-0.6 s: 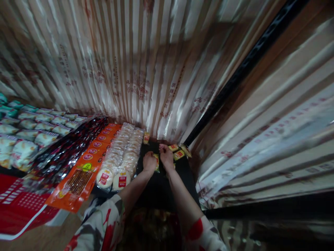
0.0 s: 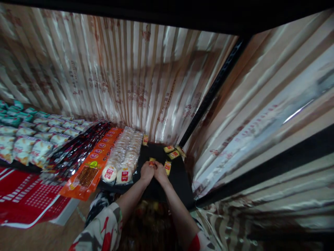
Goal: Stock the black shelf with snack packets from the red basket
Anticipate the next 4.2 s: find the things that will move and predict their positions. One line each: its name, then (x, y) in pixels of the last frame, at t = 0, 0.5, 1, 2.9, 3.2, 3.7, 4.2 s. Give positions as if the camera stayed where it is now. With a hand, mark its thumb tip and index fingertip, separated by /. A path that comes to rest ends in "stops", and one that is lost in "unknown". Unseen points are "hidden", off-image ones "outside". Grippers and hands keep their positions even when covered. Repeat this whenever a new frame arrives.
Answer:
yellow snack packet with red label: (152, 162) (152, 171) (156, 176) (154, 142) (153, 140) stops
left hand: (151, 166)/(153, 165) (151, 172)/(150, 167) (151, 170)/(152, 162) (153, 144)/(154, 144) stops
right hand: (155, 166)/(151, 163) (155, 174)/(152, 171) (152, 176)/(151, 167) (155, 147)/(155, 146) (155, 145)/(155, 143) (153, 144)/(153, 143) (158, 148)/(156, 144)

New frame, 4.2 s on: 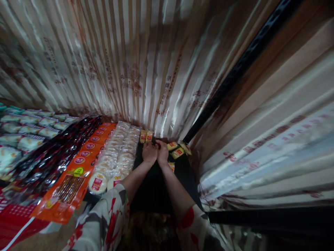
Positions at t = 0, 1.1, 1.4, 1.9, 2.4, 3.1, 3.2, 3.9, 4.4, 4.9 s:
yellow snack packet with red label: (172, 167) (166, 168) (165, 165) (162, 153) (159, 140) (156, 138) stops
yellow snack packet with red label: (172, 146) (172, 146) (172, 146) (172, 146) (172, 146) (172, 146) (172, 146) (171, 144) (170, 142) (165, 154)
right hand: (158, 146)/(156, 141) (169, 175)/(170, 171) (166, 172)/(166, 170) (163, 159)/(163, 157) (161, 144)/(161, 143) (158, 143)/(158, 139) (158, 143)/(158, 139) (167, 144)/(167, 138) (165, 148)/(162, 144) (160, 159)/(157, 155)

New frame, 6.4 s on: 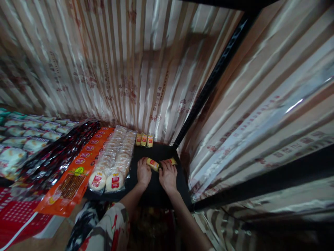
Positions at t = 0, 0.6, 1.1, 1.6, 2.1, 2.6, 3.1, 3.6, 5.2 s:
yellow snack packet with red label: (153, 165) (151, 173) (152, 170) (152, 169) (148, 161) (143, 149) (138, 143) stops
yellow snack packet with red label: (170, 153) (170, 153) (170, 153) (170, 153) (170, 153) (170, 153) (170, 153) (170, 153) (167, 171)
left hand: (146, 166)/(148, 158) (142, 167)/(146, 165) (142, 172)/(145, 169) (146, 174)/(146, 168) (143, 167)/(144, 165) (142, 159)/(142, 154) (140, 150)/(140, 146) (139, 149)/(139, 145) (154, 167)/(157, 165)
right hand: (162, 168)/(160, 162) (157, 171)/(156, 165) (158, 170)/(158, 167) (156, 166)/(158, 156) (148, 168)/(149, 163) (145, 153)/(147, 149) (141, 149)/(141, 147) (141, 149)/(140, 147) (169, 168)/(165, 161)

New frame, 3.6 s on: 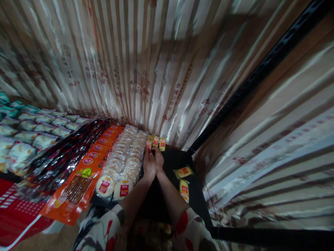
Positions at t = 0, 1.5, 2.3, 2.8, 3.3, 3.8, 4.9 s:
yellow snack packet with red label: (184, 191) (182, 182) (173, 190) (171, 189) (166, 183) (161, 157) (156, 146)
left hand: (151, 154)/(150, 148) (168, 177)/(171, 174) (171, 197)/(174, 193) (162, 190)/(158, 180) (163, 189)/(163, 182) (160, 167)/(159, 160) (157, 155)/(159, 149)
right hand: (152, 153)/(151, 150) (187, 181)/(182, 172) (185, 205)/(176, 187) (174, 201)/(176, 191) (171, 193)/(170, 191) (164, 168)/(163, 162) (159, 157)/(157, 149)

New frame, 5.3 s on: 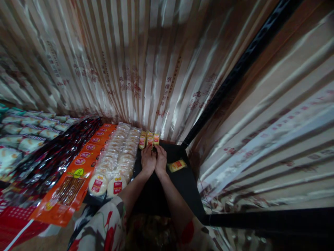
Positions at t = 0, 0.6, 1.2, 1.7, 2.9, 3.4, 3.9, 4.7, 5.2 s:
yellow snack packet with red label: (177, 165) (169, 172) (161, 180) (153, 170) (141, 148) (140, 151) stops
left hand: (151, 152)/(153, 146) (164, 173)/(169, 168) (151, 179)/(152, 170) (149, 176)/(150, 168) (145, 161)/(144, 154) (145, 163)/(146, 157) (143, 210)/(149, 201) (130, 225)/(132, 217) (130, 241)/(131, 233)
right hand: (157, 154)/(155, 146) (174, 169)/(173, 167) (163, 186)/(166, 183) (155, 177)/(155, 175) (146, 156)/(145, 153) (148, 160)/(144, 153) (149, 203)/(142, 195) (137, 237)/(134, 229) (137, 245)/(140, 235)

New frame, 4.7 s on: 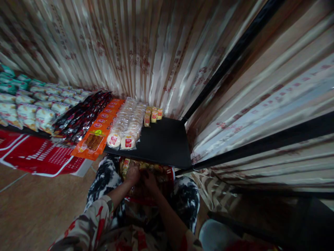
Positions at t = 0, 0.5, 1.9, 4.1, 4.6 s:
yellow snack packet with red label: hidden (139, 173) (149, 129) (146, 124) (146, 124)
left hand: (137, 170)/(139, 166) (139, 175)/(139, 171) (150, 139)/(150, 135) unknown
right hand: (143, 175)/(140, 171) (143, 177)/(145, 173) (152, 137)/(152, 135) (149, 179)/(146, 177) (139, 165)/(137, 165)

